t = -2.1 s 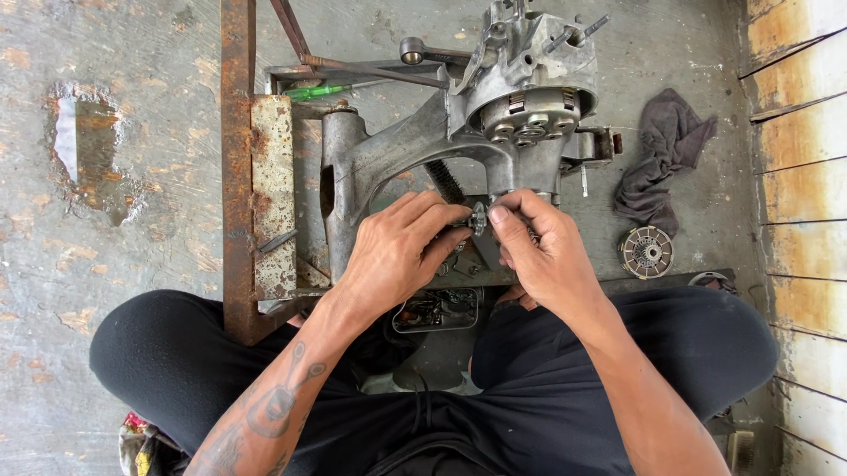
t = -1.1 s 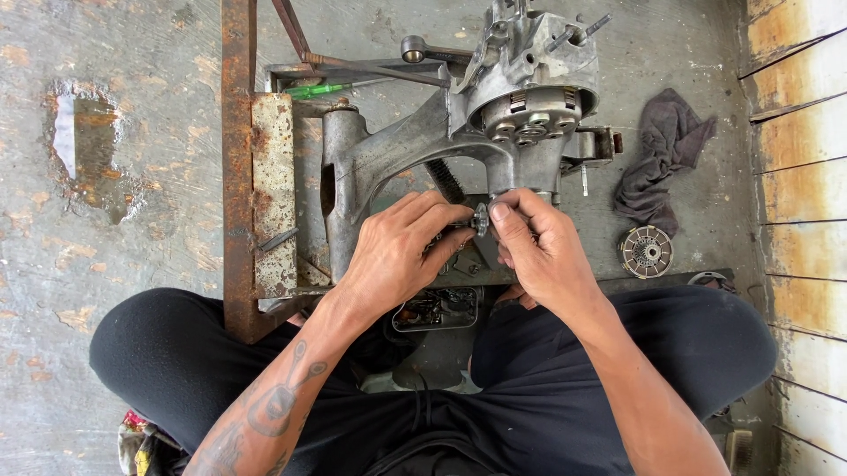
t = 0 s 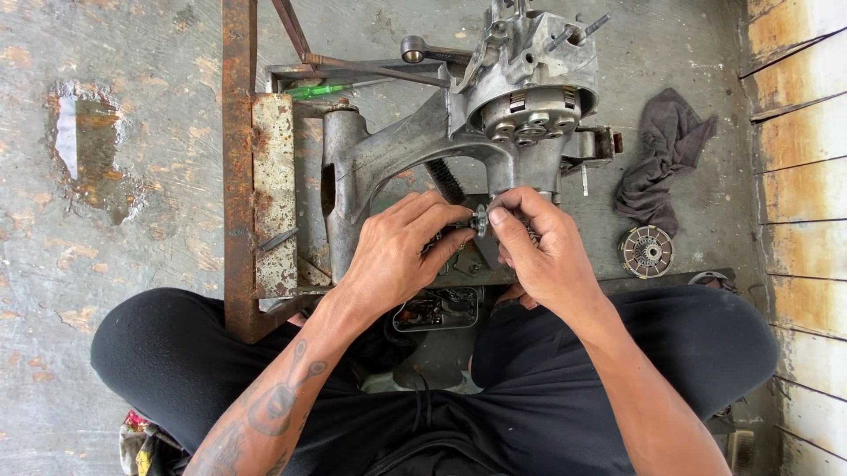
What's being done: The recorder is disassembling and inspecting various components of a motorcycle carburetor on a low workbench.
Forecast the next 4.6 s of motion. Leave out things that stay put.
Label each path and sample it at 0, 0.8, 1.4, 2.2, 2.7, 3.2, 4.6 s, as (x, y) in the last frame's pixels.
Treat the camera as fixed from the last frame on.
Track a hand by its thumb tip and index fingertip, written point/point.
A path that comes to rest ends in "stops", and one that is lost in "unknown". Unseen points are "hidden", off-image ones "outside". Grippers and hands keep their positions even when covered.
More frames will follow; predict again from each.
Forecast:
small round metal carburetor part with thin rod: (479, 219) (479, 218) (473, 217) (466, 207) stops
metal coil spring: hidden (532, 231) (527, 228) (522, 235) (518, 238) stops
left hand: (469, 240)/(463, 215) (468, 237)/(462, 214) (461, 227)/(460, 209) (455, 217)/(449, 198) stops
right hand: (494, 213)/(488, 221) (495, 211)/(487, 217) (489, 219)/(495, 202) (482, 224)/(485, 209) (476, 229)/(482, 214) stops

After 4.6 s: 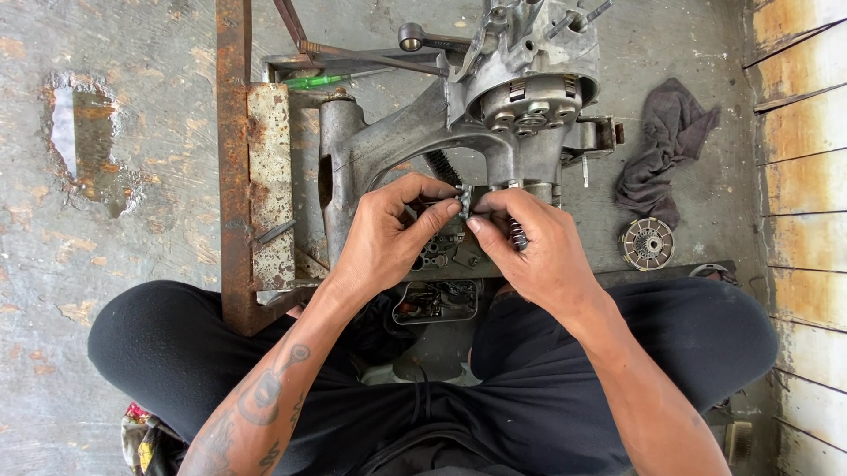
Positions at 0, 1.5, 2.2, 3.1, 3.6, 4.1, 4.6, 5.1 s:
small round metal carburetor part with thin rod: (466, 201) (455, 199) (456, 201) (458, 202) (476, 237) (474, 227) (474, 216) (493, 207)
left hand: (453, 208)/(453, 195) (444, 207)/(439, 190) (446, 209)/(440, 194) (448, 207)/(440, 193) (464, 235)/(464, 241) (458, 219)/(467, 230) (459, 212)/(468, 212) (437, 186)/(438, 189)
right hand: (474, 224)/(483, 208) (489, 242)/(488, 222) (490, 246)/(490, 221) (469, 268)/(479, 245) (488, 243)/(499, 219) (493, 234)/(486, 206) (468, 242)/(474, 197) (486, 229)/(480, 186)

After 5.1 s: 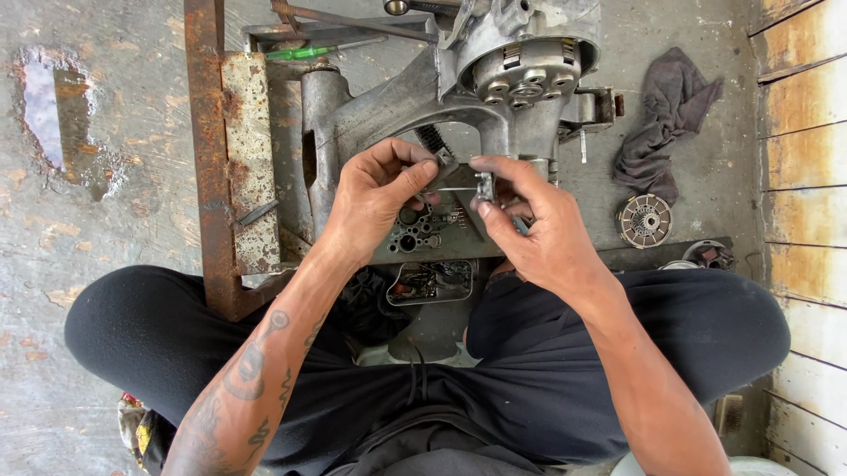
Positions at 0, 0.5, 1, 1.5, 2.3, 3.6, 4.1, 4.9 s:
small round metal carburetor part with thin rod: (486, 186) (513, 185) (511, 189) (505, 183) (481, 190) (469, 202) (469, 196) (479, 183)
small square metal slide piece: (445, 163) (439, 185) (439, 190) (427, 188) hidden hidden hidden (440, 197)
left hand: (428, 165)/(429, 169) (425, 185)/(447, 174) (426, 189)/(449, 175) (419, 170)/(438, 172) (460, 193)/(467, 204) (458, 200)/(450, 205) (453, 192)/(448, 199) (435, 173)/(448, 177)
right hand: (479, 210)/(473, 165) (495, 195)/(498, 172) (495, 195)/(498, 174) (491, 199)/(494, 154) (481, 203)/(473, 174) (478, 200)/(469, 181) (465, 219)/(465, 174) (478, 206)/(474, 156)

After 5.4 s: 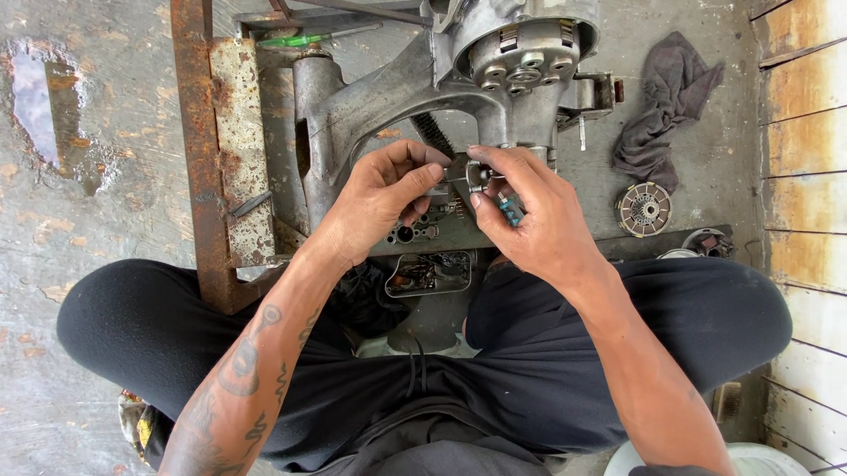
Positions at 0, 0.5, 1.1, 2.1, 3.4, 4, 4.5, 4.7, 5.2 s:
small round metal carburetor part with thin rod: (476, 176) (473, 175) (472, 178) (472, 179) (481, 181) (493, 166) (486, 163) (481, 167) (492, 161)
small square metal slide piece: (438, 193) (437, 182) (435, 169) (426, 168) (443, 176) (441, 170) (436, 171) (432, 171) (428, 175)
left hand: (436, 168)/(446, 169) (434, 158)/(436, 159) (424, 159)/(447, 151) (440, 174)/(447, 162) (432, 165)/(439, 155) (418, 159)/(443, 148) (421, 158)/(440, 155) (421, 161)/(439, 156) (414, 176)/(439, 155)
right hand: (476, 202)/(470, 153) (469, 203)/(475, 151) (465, 202)/(469, 155) (466, 205)/(472, 158) (472, 206)/(487, 157) (498, 187)/(490, 142) (494, 184)/(496, 142) (487, 189)/(489, 149) (505, 179)/(496, 144)

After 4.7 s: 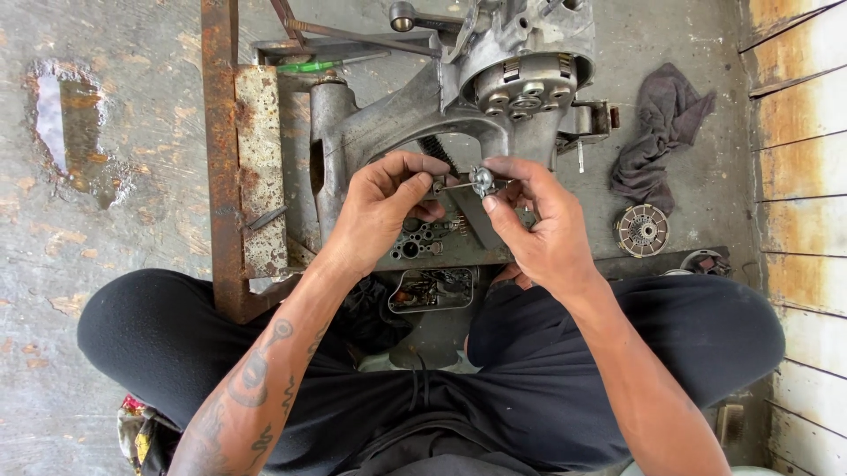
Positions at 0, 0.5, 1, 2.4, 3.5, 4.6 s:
small round metal carburetor part with thin rod: (482, 181) (493, 176) (522, 181) (504, 188) (485, 189) (486, 187)
left hand: (425, 175)/(442, 171) (418, 190)/(441, 171) (483, 247)/(488, 233) (490, 197)/(503, 172) (482, 220)/(486, 172) (483, 218)/(483, 165)
right hand: (488, 202)/(490, 164) (505, 193)/(496, 160) (542, 182)/(526, 169) (519, 188)/(516, 174) (531, 175)/(528, 164) (502, 189)/(505, 176)

